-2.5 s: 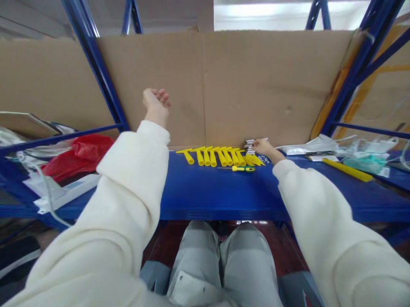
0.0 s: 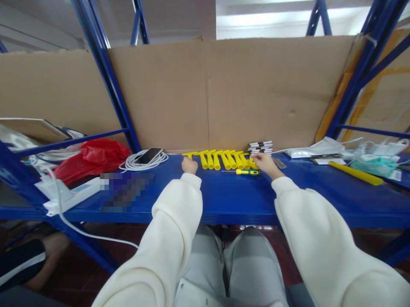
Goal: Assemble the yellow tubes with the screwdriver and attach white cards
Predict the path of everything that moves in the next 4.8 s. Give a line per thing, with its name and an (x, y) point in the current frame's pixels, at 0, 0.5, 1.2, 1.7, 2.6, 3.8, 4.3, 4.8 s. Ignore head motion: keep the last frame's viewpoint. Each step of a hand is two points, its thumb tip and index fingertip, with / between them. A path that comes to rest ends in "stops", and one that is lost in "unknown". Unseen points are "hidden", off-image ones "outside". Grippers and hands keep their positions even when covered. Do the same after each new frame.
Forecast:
yellow T-shaped tube handle: hidden (189, 150) (191, 154) (194, 152) (193, 160) stops
yellow T-shaped tube handle: (352, 172) (352, 172) (351, 170) (344, 159) hidden (231, 155) (232, 162) (196, 156)
white and black card sleeve: (327, 160) (327, 160) (326, 161) (325, 157) hidden (226, 154) (229, 160) (241, 145)
right hand: (254, 158)/(249, 158) (257, 159)/(252, 158) (348, 174)/(363, 167) (343, 164)/(352, 160) unknown

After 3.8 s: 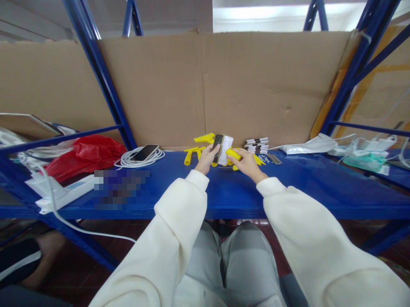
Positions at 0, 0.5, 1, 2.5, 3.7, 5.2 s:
yellow T-shaped tube handle: (227, 151) (228, 158) (192, 152) (211, 159) (208, 166) (207, 167)
white and black card sleeve: (222, 150) (225, 157) (237, 141) (254, 139) stops
green and yellow screwdriver: (236, 168) (236, 168) (236, 168) (240, 166) (242, 159) (242, 158)
left hand: (222, 144)/(222, 145) (225, 149)/(225, 149) (201, 148)/(193, 142) (215, 152)/(209, 146) (219, 150)/(217, 160) (218, 151)/(216, 160)
right hand: (228, 154)/(227, 152) (231, 151)/(234, 152) (246, 139)/(252, 143) (242, 168)/(240, 166) (245, 161)/(242, 157) (245, 161)/(243, 156)

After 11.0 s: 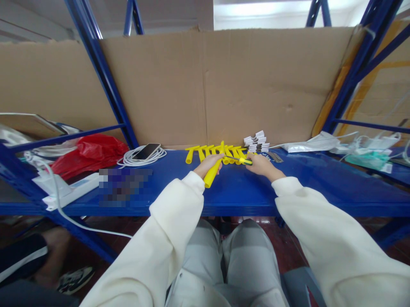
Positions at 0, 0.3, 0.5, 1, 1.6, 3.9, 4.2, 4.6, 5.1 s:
yellow T-shaped tube handle: (215, 168) (214, 168) (214, 167) (217, 167) (230, 168) (253, 159) (220, 161) (216, 165) (216, 165)
left hand: (224, 154)/(224, 161) (223, 154)/(224, 161) (223, 154)/(223, 160) (227, 153)/(226, 160) (242, 153)/(242, 160) (257, 151)/(260, 149) (227, 151)/(226, 147) (219, 153)/(219, 149) (220, 153)/(221, 149)
right hand: (247, 165)/(245, 160) (245, 165)/(245, 162) (246, 165)/(245, 161) (238, 170)/(238, 169) (243, 156)/(241, 156) (272, 161)/(269, 159) (267, 162)/(263, 160) (263, 160)/(261, 160) (261, 160)/(259, 159)

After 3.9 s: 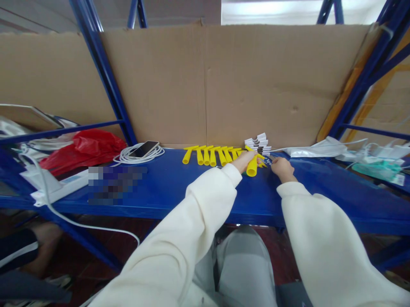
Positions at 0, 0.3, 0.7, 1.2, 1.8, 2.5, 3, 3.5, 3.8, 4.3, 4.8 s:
yellow T-shaped tube handle: (253, 162) (218, 162) (213, 166) (214, 166) (214, 166) (214, 168) stops
green and yellow screwdriver: (241, 171) (241, 171) (241, 171) (241, 171) (241, 171) (241, 171) (241, 171) (239, 171) (240, 168) (243, 156) (243, 156)
left hand: (257, 153)/(261, 152) (226, 152)/(226, 148) (218, 154)/(218, 150) stops
right hand: (273, 165)/(270, 162) (268, 166)/(264, 163) (264, 164)/(262, 163) (262, 163)/(260, 162) (263, 163)/(259, 161) (275, 165)/(269, 164) (271, 162)/(265, 160) (239, 168)/(242, 171) (240, 170)/(240, 169) (245, 159)/(243, 155) (245, 160)/(244, 156)

